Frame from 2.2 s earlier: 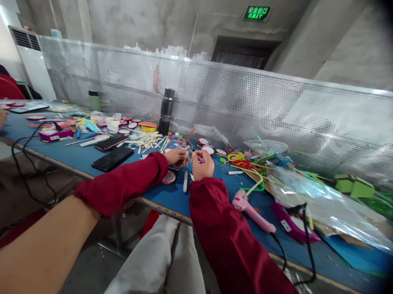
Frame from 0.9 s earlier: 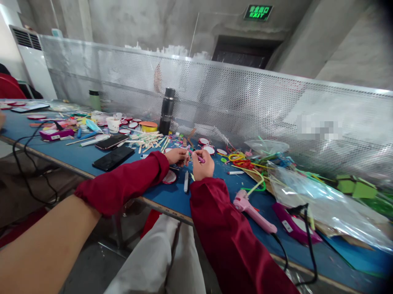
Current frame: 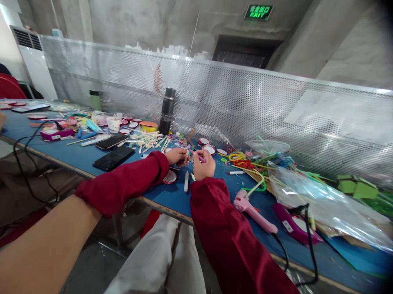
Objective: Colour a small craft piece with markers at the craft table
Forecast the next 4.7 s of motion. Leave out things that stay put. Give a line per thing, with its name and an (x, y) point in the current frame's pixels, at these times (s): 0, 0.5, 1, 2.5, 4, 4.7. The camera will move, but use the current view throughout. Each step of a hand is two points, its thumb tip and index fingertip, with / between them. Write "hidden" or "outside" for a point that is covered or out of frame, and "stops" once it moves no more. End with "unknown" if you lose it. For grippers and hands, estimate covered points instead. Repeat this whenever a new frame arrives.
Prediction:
purple marker: (202, 159) (202, 159) (202, 159) (209, 172) (191, 180) (195, 187)
right hand: (195, 152)/(194, 155) (195, 152)/(194, 155) (195, 152)/(194, 154) (203, 169)/(200, 163) (194, 185)/(194, 185) (210, 178)/(208, 178)

